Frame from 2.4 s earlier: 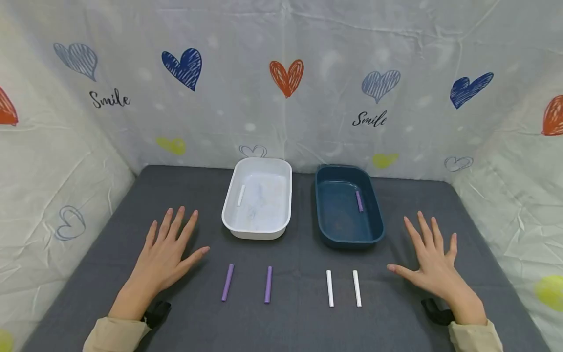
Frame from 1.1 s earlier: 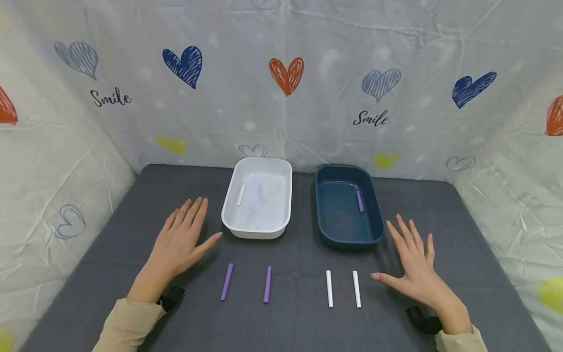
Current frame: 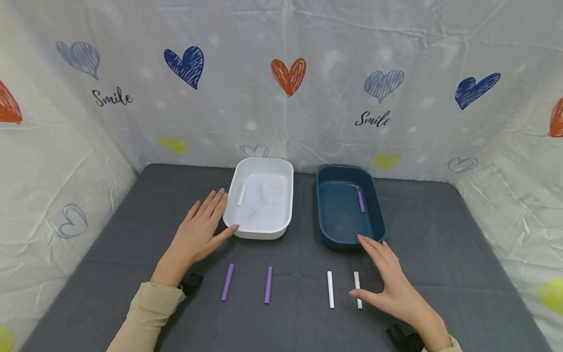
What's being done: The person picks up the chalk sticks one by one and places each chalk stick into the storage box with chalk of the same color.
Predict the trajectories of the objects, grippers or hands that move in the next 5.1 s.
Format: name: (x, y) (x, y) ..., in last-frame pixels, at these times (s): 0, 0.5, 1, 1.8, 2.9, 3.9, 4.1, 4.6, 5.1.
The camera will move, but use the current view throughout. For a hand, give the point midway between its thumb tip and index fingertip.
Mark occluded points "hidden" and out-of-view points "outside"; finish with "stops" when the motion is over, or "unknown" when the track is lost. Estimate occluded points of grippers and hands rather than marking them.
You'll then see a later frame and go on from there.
white chalk stick: (331, 289) (331, 289) (331, 289) (331, 289) (329, 287) (312, 277) (308, 275) (299, 263) (290, 253)
right hand: (335, 261) (323, 275) (315, 283) (312, 284) (308, 280) (292, 272) (288, 270) (279, 258) (272, 248)

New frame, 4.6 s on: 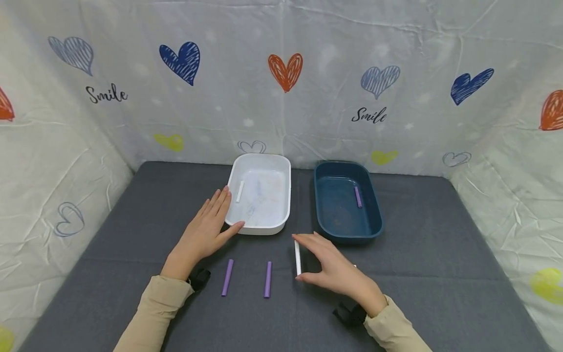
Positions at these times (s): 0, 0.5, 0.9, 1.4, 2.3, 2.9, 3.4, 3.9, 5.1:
white chalk stick: (297, 258) (289, 248) (285, 238) (278, 223) (258, 201) (258, 193) (259, 187) (259, 186) (262, 191)
right hand: (278, 254) (270, 244) (265, 234) (259, 220) (241, 198) (241, 190) (240, 183) (240, 183) (245, 192)

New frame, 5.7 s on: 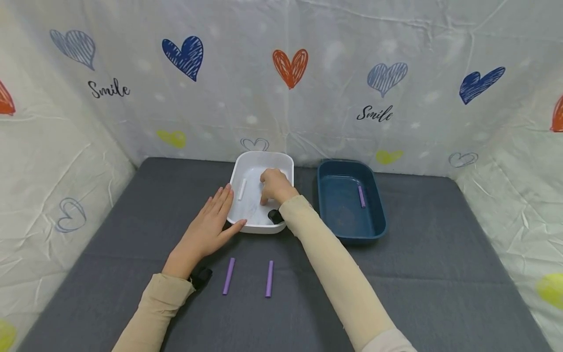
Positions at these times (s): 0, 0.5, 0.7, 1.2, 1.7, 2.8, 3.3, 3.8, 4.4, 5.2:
right hand: (247, 191) (245, 187) (244, 184) (244, 178) (245, 182) (276, 195) (303, 208) (323, 221) (354, 243) (347, 266)

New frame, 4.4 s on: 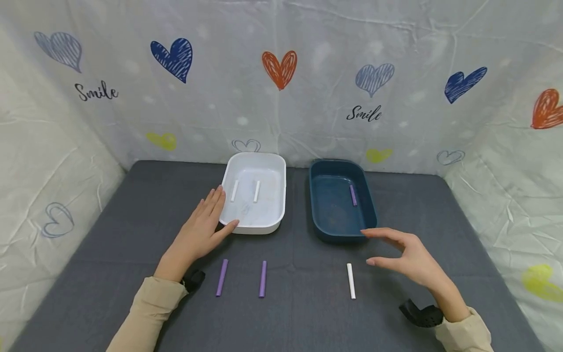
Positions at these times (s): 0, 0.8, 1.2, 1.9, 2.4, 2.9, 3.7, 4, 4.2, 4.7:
white chalk stick: (351, 281) (351, 281) (351, 281) (348, 281) (348, 279) (351, 276) (346, 273) (343, 270) (340, 268) (329, 266)
right hand: (346, 242) (340, 266) (334, 274) (329, 277) (329, 276) (331, 273) (327, 270) (324, 267) (321, 265) (311, 264)

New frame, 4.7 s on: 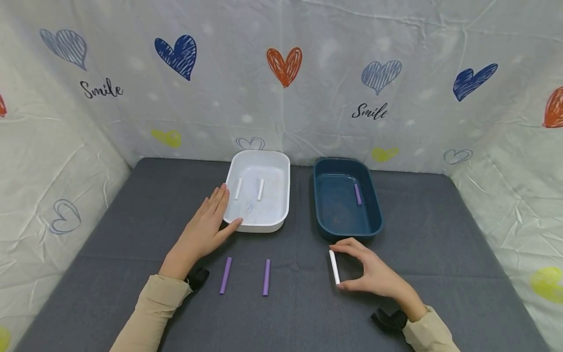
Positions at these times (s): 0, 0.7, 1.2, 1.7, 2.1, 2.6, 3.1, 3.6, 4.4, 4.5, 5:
white chalk stick: (334, 267) (320, 261) (312, 255) (311, 242) (308, 229) (305, 213) (296, 197) (289, 190) (281, 187) stops
right hand: (315, 262) (301, 258) (294, 251) (293, 239) (289, 226) (287, 211) (278, 196) (271, 189) (262, 186) stops

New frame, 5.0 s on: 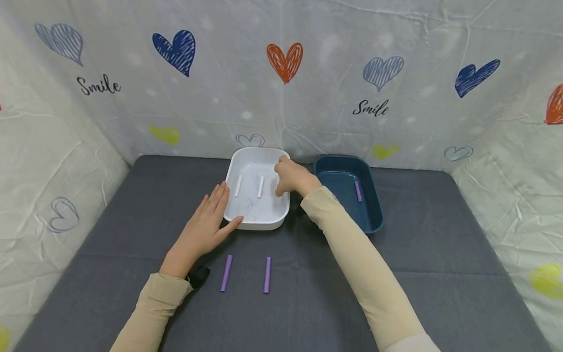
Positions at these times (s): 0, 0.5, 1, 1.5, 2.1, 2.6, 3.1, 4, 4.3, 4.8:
right hand: (260, 183) (262, 187) (262, 188) (262, 189) (261, 189) (256, 186) (255, 179) (260, 179) (267, 181) (286, 188)

